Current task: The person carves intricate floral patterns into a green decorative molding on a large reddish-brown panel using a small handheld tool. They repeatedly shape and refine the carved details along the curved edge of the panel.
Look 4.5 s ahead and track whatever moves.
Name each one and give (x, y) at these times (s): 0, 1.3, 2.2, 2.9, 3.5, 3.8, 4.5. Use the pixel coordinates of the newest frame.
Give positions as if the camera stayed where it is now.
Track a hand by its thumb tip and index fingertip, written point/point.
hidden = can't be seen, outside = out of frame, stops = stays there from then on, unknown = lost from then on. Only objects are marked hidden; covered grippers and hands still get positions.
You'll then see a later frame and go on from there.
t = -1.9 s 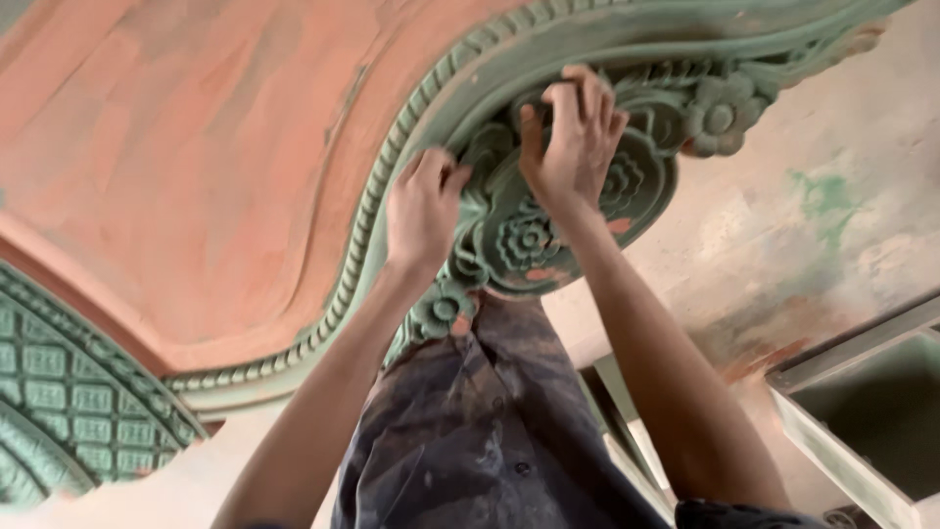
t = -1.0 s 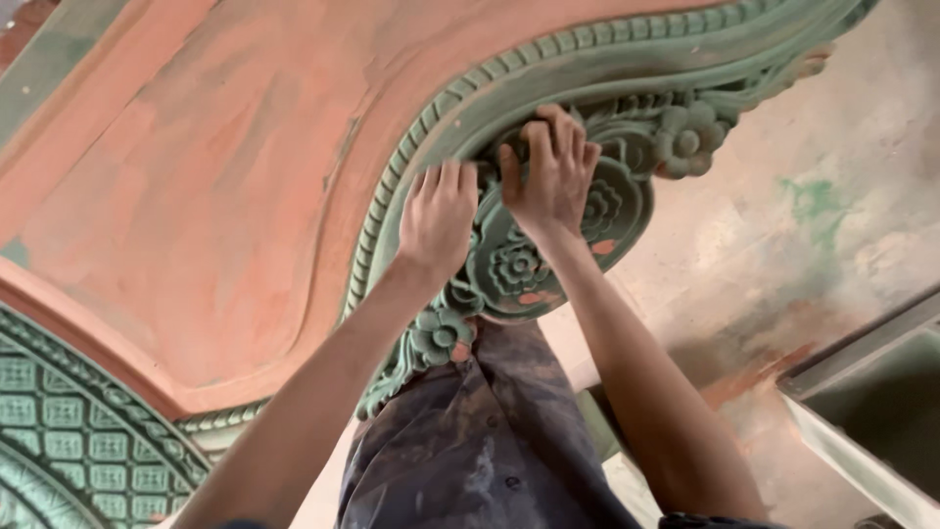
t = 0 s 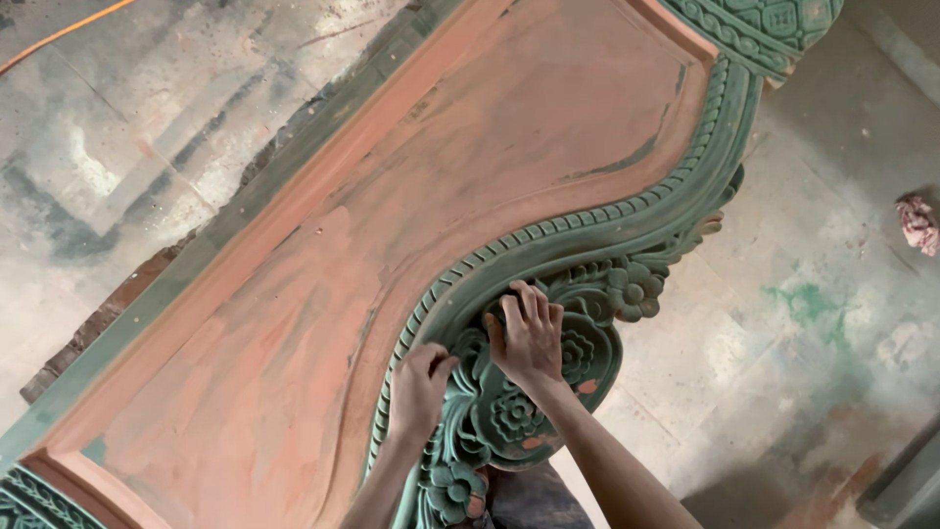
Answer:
small folded piece of gray sandpaper: hidden (434, 383) (488, 349) (532, 325) (533, 312) (540, 309) (546, 298)
left hand: (454, 358)/(444, 357) (436, 387)/(428, 397) (478, 351)/(469, 345) (528, 327)/(522, 326) (530, 317)/(517, 317) (538, 312)/(531, 307) (552, 307)/(533, 301)
right hand: (491, 314)/(503, 302) (493, 311)/(508, 301) (495, 354)/(484, 330) (533, 322)/(526, 325) (534, 306)/(520, 305) (540, 301)/(533, 310) (544, 289)/(540, 292)

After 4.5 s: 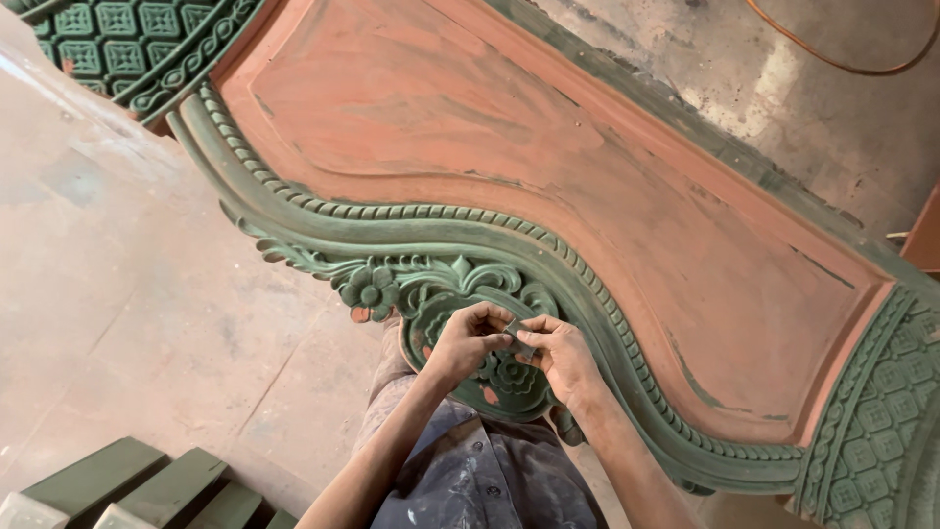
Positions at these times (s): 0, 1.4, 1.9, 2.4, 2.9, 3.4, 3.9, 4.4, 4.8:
small folded piece of gray sandpaper: (515, 334) (519, 329) (520, 340) (522, 335) (507, 326) (514, 283) (505, 280) (507, 281) (513, 276)
left hand: (507, 340)/(510, 322) (516, 330)/(514, 320) (514, 332)/(515, 320) (517, 339)/(517, 322) (505, 329)/(506, 315) (471, 297)/(474, 289) (477, 302)/(481, 296) stops
right hand: (526, 331)/(521, 328) (525, 342)/(519, 334) (528, 341)/(522, 334) (531, 349)/(523, 335) (514, 357)/(515, 322) (526, 297)/(511, 284) (516, 298)/(509, 274) (505, 306)/(509, 275) (514, 305)/(508, 280)

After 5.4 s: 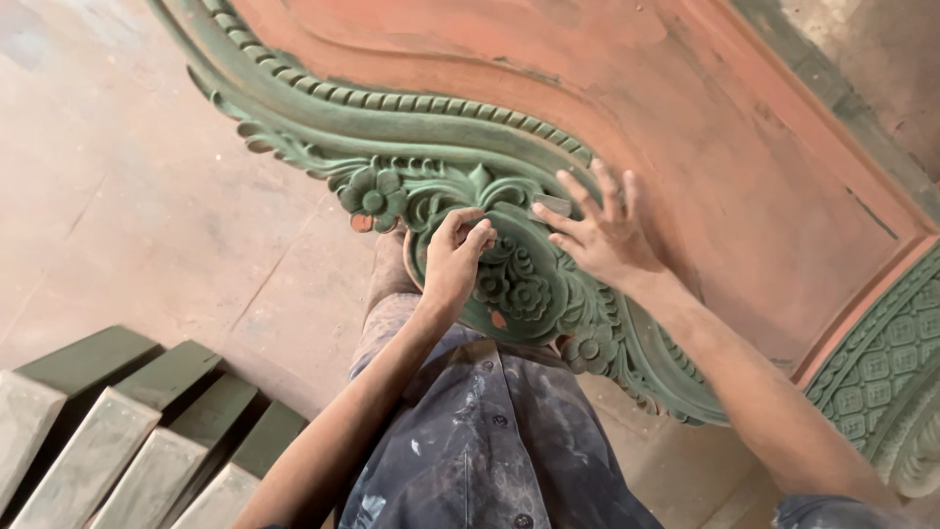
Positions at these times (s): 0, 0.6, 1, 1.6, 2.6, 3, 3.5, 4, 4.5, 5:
small folded piece of gray sandpaper: (551, 204) (541, 207) (575, 189) (548, 198) (530, 220) (529, 221) (533, 217) (531, 221) (530, 219) (546, 217)
left hand: (484, 225)/(484, 215) (499, 232)/(503, 201) (499, 239)/(498, 204) (502, 240)/(499, 204) (503, 238)/(495, 203) (501, 239)/(497, 206) (499, 235)/(492, 206) (496, 231)/(487, 207) (488, 227)/(480, 203) (490, 224)/(482, 200)
right hand: (551, 240)/(539, 211) (546, 235)/(527, 214) (582, 209)/(566, 201) (559, 214)/(535, 202) (527, 221)/(524, 213) (527, 226)/(524, 216) (526, 219)/(527, 217) (526, 225)/(524, 220) (525, 232)/(519, 223) (540, 220)/(549, 204)

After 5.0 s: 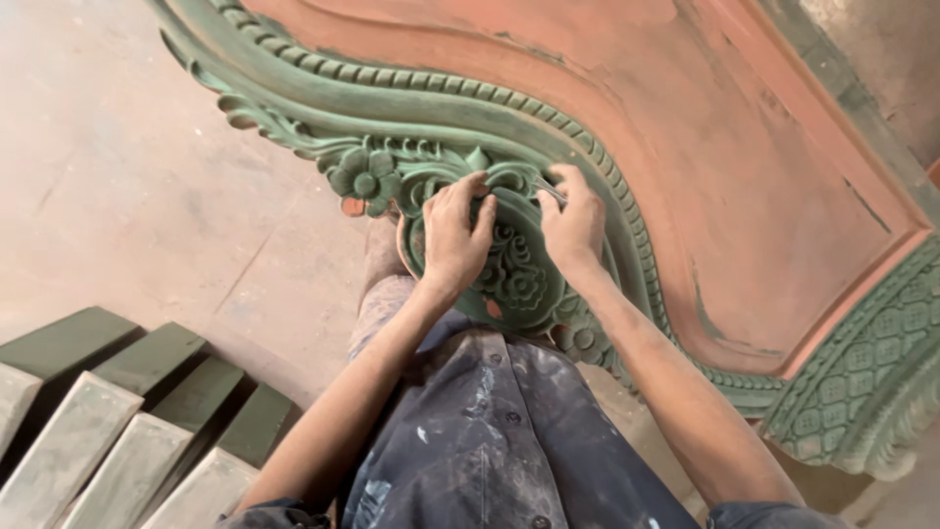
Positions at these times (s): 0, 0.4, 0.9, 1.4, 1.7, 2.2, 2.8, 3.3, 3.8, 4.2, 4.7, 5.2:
small folded piece of gray sandpaper: (548, 190) (527, 187) (524, 188) (526, 190) (524, 181) (517, 185) (525, 179) (514, 176) (504, 173) (489, 163) (470, 150) hidden
left hand: (491, 200)/(482, 174) (490, 197)/(483, 173) (493, 196)/(486, 173) (491, 196)/(485, 174) (491, 195)/(486, 174) (492, 200)/(491, 179) (488, 200)/(487, 182) (494, 191)/(494, 189) (501, 180)/(502, 169) (442, 181)/(455, 162) (448, 167)/(468, 153) (419, 178)/(428, 162)
right hand: (542, 193)/(551, 176) (526, 192)/(525, 191) (525, 191)/(524, 189) (528, 193)/(527, 196) (521, 191)/(520, 187) (521, 189)/(520, 182) (528, 182)/(526, 177) (498, 225)/(493, 205) (556, 194)/(555, 184) (551, 195)/(547, 185) stops

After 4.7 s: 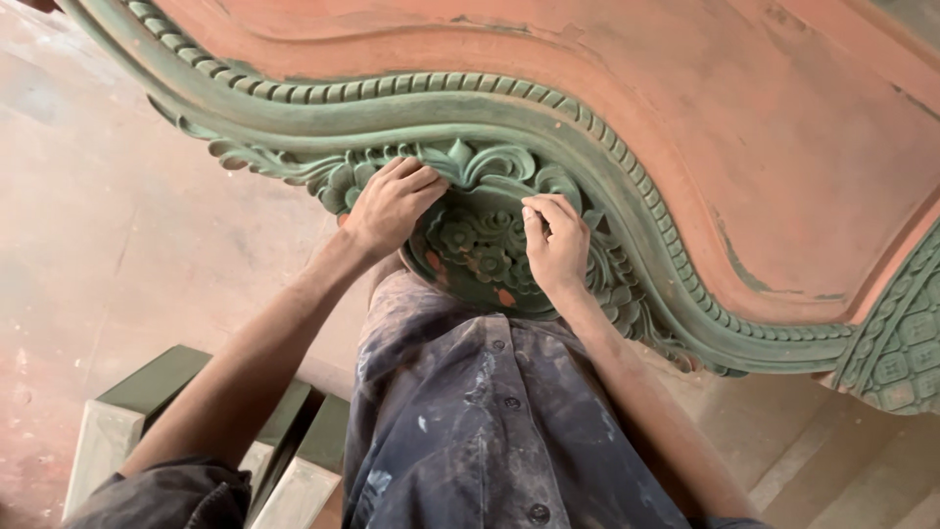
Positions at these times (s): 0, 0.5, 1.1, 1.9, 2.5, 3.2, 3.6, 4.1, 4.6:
left hand: (426, 203)/(443, 186) (399, 222)/(405, 204) (438, 198)/(436, 190) (472, 182)/(462, 180) (462, 181)/(484, 167) (478, 175)/(502, 170) (481, 160)/(504, 158) (501, 158)/(523, 160) (483, 120)/(471, 117)
right hand: (529, 209)/(526, 200) (529, 208)/(526, 199) (522, 205)/(522, 198) (523, 201)/(522, 200) (515, 196)/(514, 193) (513, 195)/(511, 189) (548, 215)/(550, 210) (548, 200)/(552, 199) (554, 195)/(553, 198)

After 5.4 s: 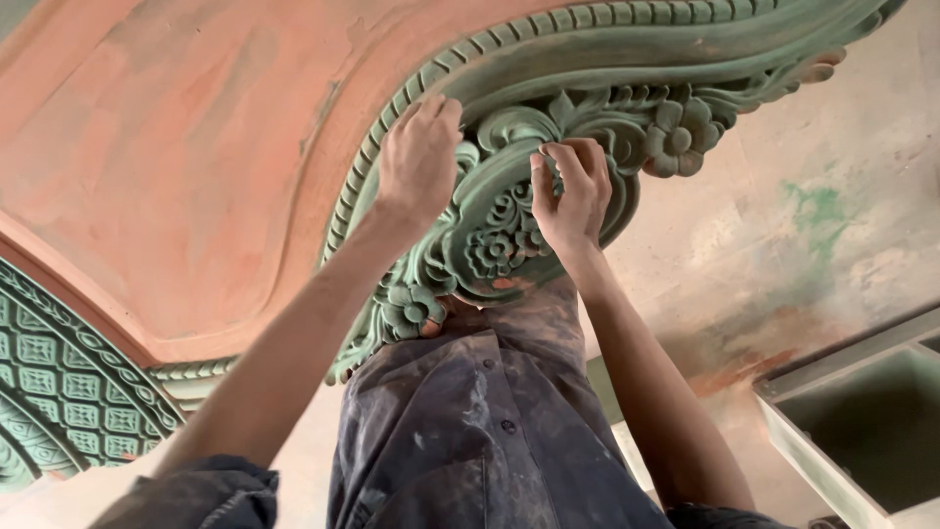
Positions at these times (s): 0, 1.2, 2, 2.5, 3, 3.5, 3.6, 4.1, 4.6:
small folded piece of gray sandpaper: hidden hidden hidden (457, 132) hidden hidden hidden hidden (484, 156)
left hand: (448, 131)/(454, 125) (439, 123)/(453, 128) (464, 120)/(466, 115) (458, 132)/(445, 128) (473, 119)/(471, 111) (446, 121)/(467, 112) (451, 136)/(474, 121) (478, 125)/(481, 128) (505, 181)/(494, 179)
right hand: (537, 155)/(546, 150) (533, 163)/(545, 155) (534, 157)/(545, 152) (537, 151)/(552, 150) (535, 156)/(551, 151) (535, 157)/(553, 149) (534, 157)/(552, 150) (536, 155)/(554, 146) (549, 170)/(562, 156)

